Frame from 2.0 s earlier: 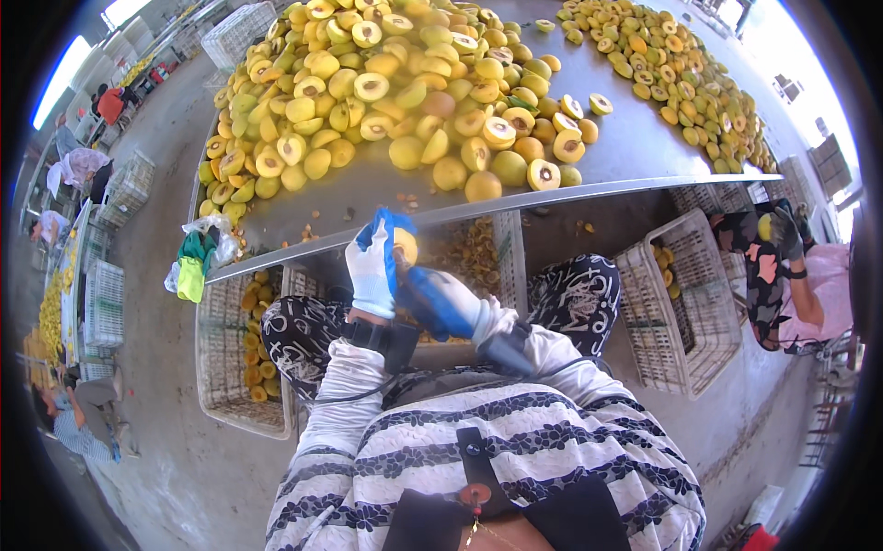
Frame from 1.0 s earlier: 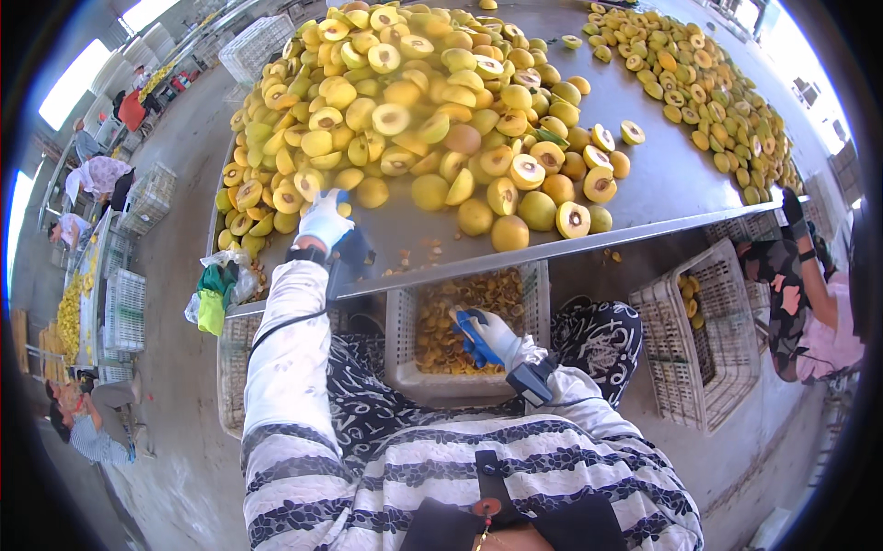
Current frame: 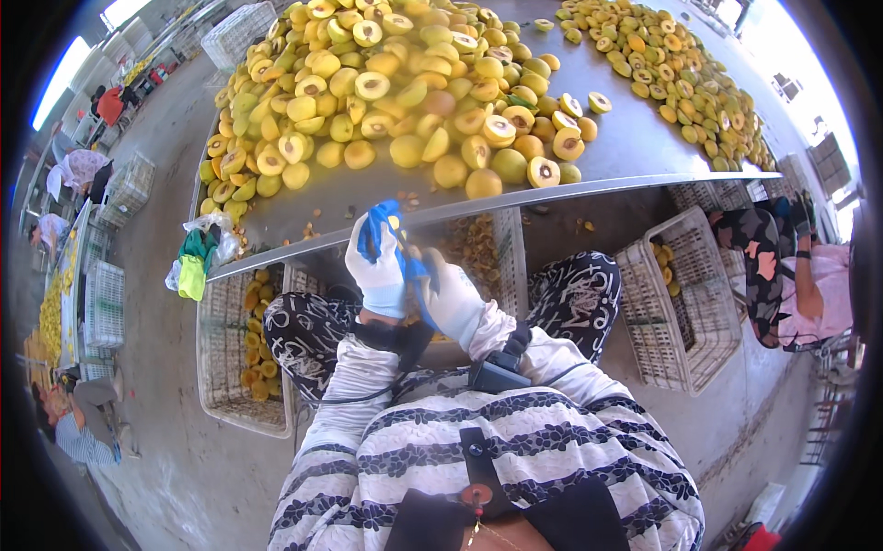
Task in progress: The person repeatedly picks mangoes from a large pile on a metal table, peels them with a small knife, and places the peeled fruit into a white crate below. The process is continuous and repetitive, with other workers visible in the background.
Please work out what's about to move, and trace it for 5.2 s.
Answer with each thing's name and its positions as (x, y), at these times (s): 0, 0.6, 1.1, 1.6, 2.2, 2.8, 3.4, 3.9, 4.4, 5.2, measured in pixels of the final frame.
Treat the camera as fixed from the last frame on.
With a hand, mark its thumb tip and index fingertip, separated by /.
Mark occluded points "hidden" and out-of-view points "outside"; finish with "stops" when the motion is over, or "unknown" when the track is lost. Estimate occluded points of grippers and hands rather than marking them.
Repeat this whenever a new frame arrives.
small pitting knife: (418, 258) (432, 272) (457, 271) (443, 275) (428, 225) (435, 235) (434, 250) (418, 276) (413, 274) (412, 286)
yellow fruit half: (393, 229) (394, 246) hidden hidden hidden hidden hidden hidden hidden hidden
yellow fruit half: (295, 175) (295, 175) (295, 175) (319, 166) (390, 217) (418, 246) (417, 272) (397, 254) (394, 250) (402, 255)
left hand: (378, 218)/(386, 208) (369, 228)/(379, 227) (233, 241)/(218, 234) (320, 195)/(316, 176) (376, 206)/(372, 180) (404, 248)/(414, 218) (423, 272)/(423, 251) (374, 243)/(386, 240) (369, 239)/(383, 239) (386, 251)/(389, 246)
right hand: (416, 276)/(418, 258) (442, 269)/(423, 300) (456, 279)/(460, 277) (440, 273)/(443, 283) (427, 237)/(419, 241) (428, 248)/(424, 243) (423, 269)/(426, 246) (423, 293)/(428, 278) (418, 299)/(421, 278) (412, 294)/(417, 294)

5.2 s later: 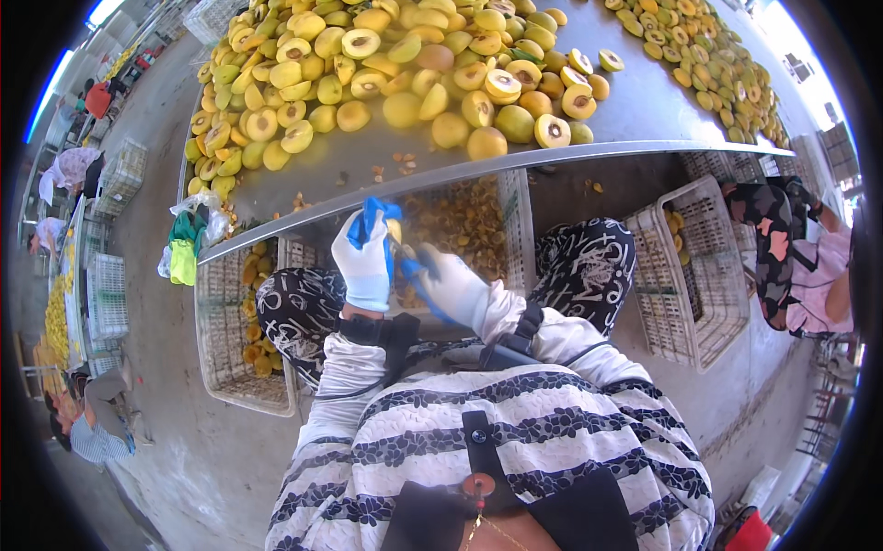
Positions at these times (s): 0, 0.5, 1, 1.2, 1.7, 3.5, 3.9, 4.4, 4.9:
small pitting knife: (411, 256) (424, 280) (438, 247) (452, 256) hidden (415, 238) (407, 242) (423, 213) (429, 210)
yellow fruit half: (393, 231) (408, 244) (384, 252) (287, 260) hidden hidden hidden hidden hidden
yellow fruit half: (297, 136) (297, 136) (297, 136) (297, 136) hidden (375, 224) (380, 224) (390, 232) (405, 241)
left hand: (382, 220)/(385, 214) (388, 215)/(406, 222) (383, 232)/(383, 230) (275, 240)/(276, 231) (284, 139)/(268, 131) (354, 209)/(370, 199) (362, 213)/(364, 200) (390, 224)/(386, 205) (399, 227)/(404, 211)
right hand: (410, 265)/(417, 264) (427, 257)/(417, 292) (449, 242)/(431, 271) (453, 228)/(439, 252) (459, 222)/(440, 236) (417, 248)/(421, 243) (412, 261)/(416, 250) (420, 225)/(424, 216) (422, 238)/(430, 194)

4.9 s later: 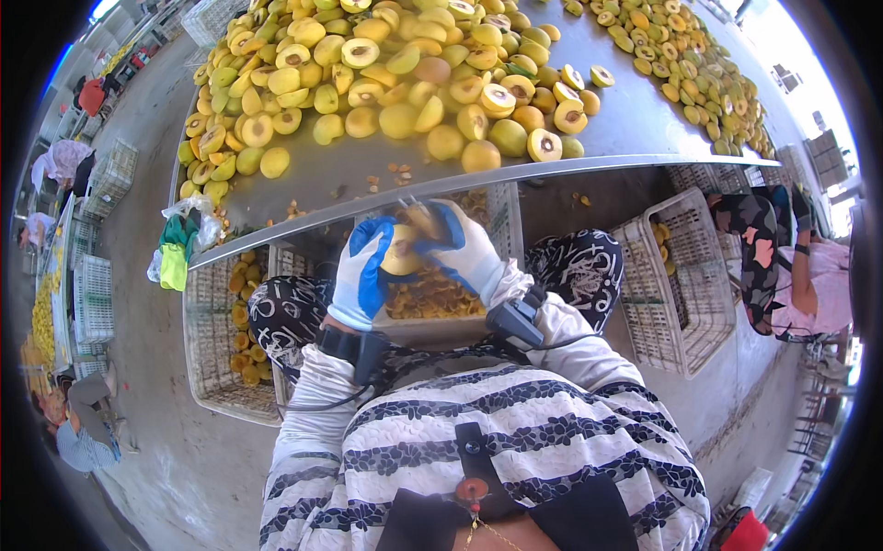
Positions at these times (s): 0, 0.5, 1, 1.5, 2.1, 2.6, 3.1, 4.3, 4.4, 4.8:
small pitting knife: (424, 220) (407, 231) (417, 255) (409, 251) (411, 246) (403, 252) (398, 269) (425, 261) (444, 260) (421, 257)
yellow fruit half: (400, 251) (395, 242) (387, 244) (387, 241) (388, 238) (386, 236) (391, 246) (383, 270) (369, 262) hidden
left hand: (395, 237)/(399, 221) (386, 232)/(390, 215) (363, 224)/(370, 212) (374, 233)/(364, 217) (383, 234)/(373, 218) (383, 231)/(376, 216) (383, 233)/(383, 226) (363, 242)/(382, 243) (356, 245)/(370, 239) (247, 252)/(234, 240)
right hand: (416, 248)/(425, 205) (405, 262)/(413, 218) (411, 277)/(416, 257) (412, 282)/(422, 256) (422, 266)/(418, 247) (408, 269)/(406, 248) (387, 291)/(389, 287) (438, 266)/(429, 278) (437, 251)/(434, 259) (418, 283)/(428, 271)

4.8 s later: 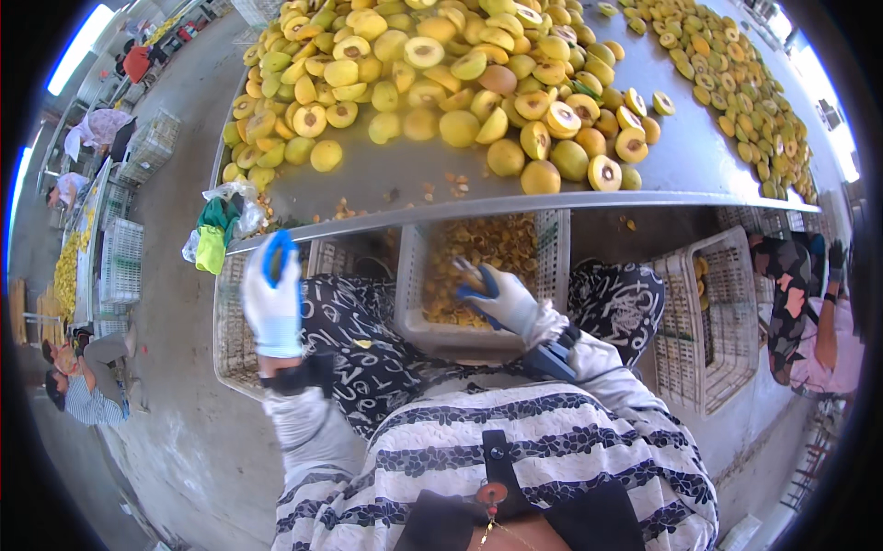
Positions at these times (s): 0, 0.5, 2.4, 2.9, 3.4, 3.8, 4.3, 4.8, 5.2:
small pitting knife: (468, 270) (480, 270) (455, 263) (474, 265) (506, 234) (482, 279) (449, 232) (455, 263) (463, 294)
yellow fruit half: (326, 154) (335, 149) (444, 239) (381, 248) hidden hidden hidden hidden hidden
yellow fruit half: (385, 128) (385, 128) (385, 128) (385, 128) (385, 128) (356, 145) (408, 216) (440, 233) (456, 254)
left hand: (291, 249)/(278, 234) (352, 152)/(345, 140) (427, 219)/(440, 215) (355, 223)/(386, 218) (351, 147)/(348, 126) (366, 152)/(358, 137) (384, 181)/(407, 172) (414, 213)/(430, 201) (431, 211)/(461, 229)
right hand: (462, 297)/(473, 284) (474, 288)/(470, 283) (449, 270)/(443, 271) (481, 272)/(469, 287) (517, 220)/(492, 236) (487, 257)/(467, 284) (460, 246)/(453, 249) (444, 273)/(446, 269) (466, 269)/(454, 300)

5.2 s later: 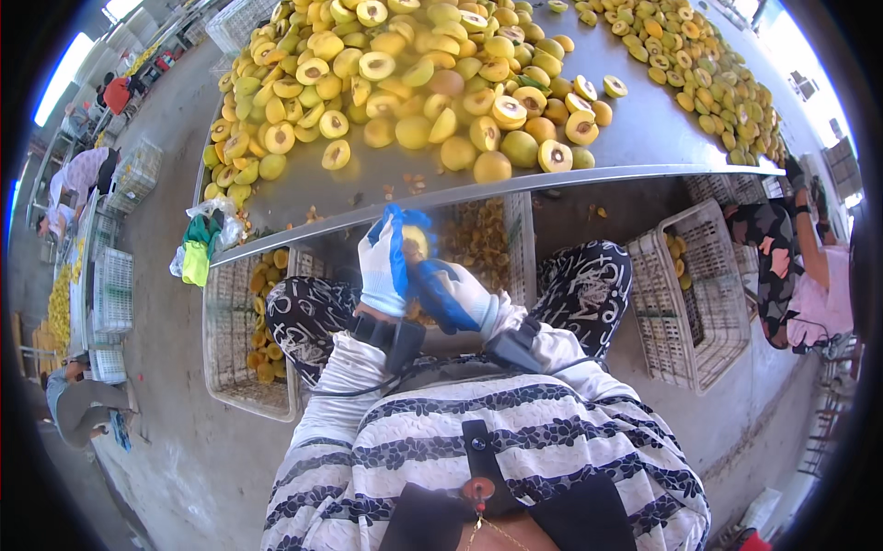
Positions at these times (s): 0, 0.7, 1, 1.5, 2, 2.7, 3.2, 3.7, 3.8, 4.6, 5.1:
small pitting knife: (422, 280) (455, 275) (471, 229) (457, 258) (469, 260) (419, 254) (419, 269) (465, 279) (460, 282) (471, 243) (462, 244)
yellow fruit half: (414, 244) (317, 267) hidden hidden hidden hidden hidden hidden hidden hidden hidden
yellow fruit half: (335, 154) (335, 154) (335, 154) (311, 154) (363, 224) (396, 239) (404, 248) (381, 257) (379, 256) hidden hidden
yellow fruit half: (378, 132) (378, 132) (378, 132) (378, 132) (378, 132) (378, 132) (378, 132) (378, 132) (378, 132) (378, 132) (361, 141)
left hand: (388, 207)/(418, 222) (295, 236)/(318, 237) (290, 175)/(280, 163) (310, 152)/(317, 141) (336, 200)/(360, 186) (375, 221)/(389, 216) (381, 236)/(393, 227) (346, 229)/(380, 227) (342, 229)/(379, 227) (282, 214)/(271, 198) (369, 143)/(367, 127)
right hand: (422, 255)/(416, 287) (453, 275)/(458, 281) (468, 212)/(461, 218) (459, 260)/(457, 265) (467, 257)/(468, 251) (421, 265)/(425, 264) (415, 272)/(408, 278) (453, 270)/(450, 277) (451, 277)/(452, 277) (475, 252)/(485, 243) (461, 249)/(464, 245)

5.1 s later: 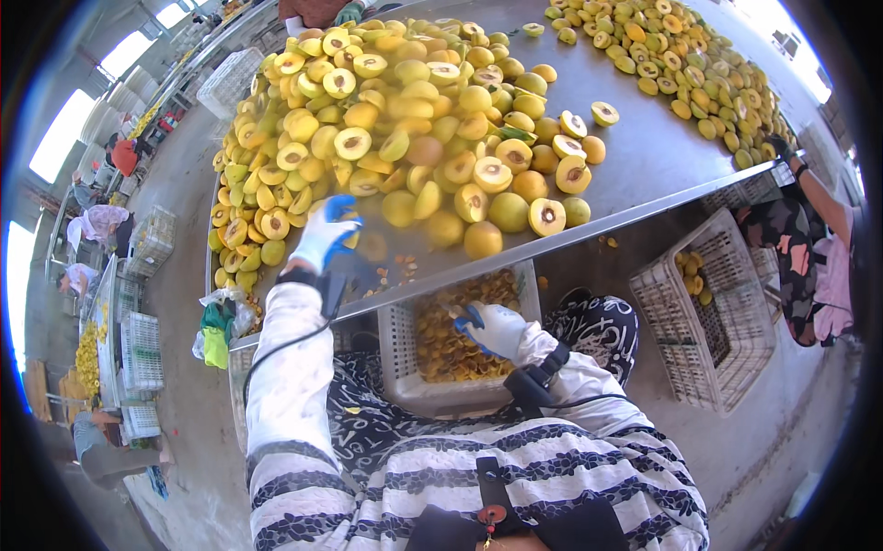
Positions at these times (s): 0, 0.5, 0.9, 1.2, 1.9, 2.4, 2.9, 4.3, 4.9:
small pitting knife: (462, 315) (413, 302) (418, 320) (425, 361) (467, 324) (441, 330) (400, 314) (432, 371) (463, 332)
yellow fruit half: (350, 223) (382, 301) (392, 309) (408, 322) hidden hidden hidden hidden hidden
yellow fruit half: (321, 215) (321, 215) (321, 215) (321, 215) (321, 215) (345, 239) (349, 300) (422, 337) (400, 341)
left hand: (358, 226)/(355, 206) (362, 282)/(378, 270) (382, 307)/(384, 286) (385, 309)/(405, 298) (280, 259)/(271, 249) (348, 245)/(340, 206) (321, 285)/(338, 265) (402, 307)/(424, 320) (370, 320)/(399, 313)
right hand: (461, 322)/(466, 315) (419, 315)/(417, 316) (419, 338)/(420, 323) (424, 340)/(411, 372) (461, 325)/(460, 327) (441, 337)/(441, 346) (414, 328)/(409, 320) (429, 355)/(427, 383) (451, 338)/(461, 340)

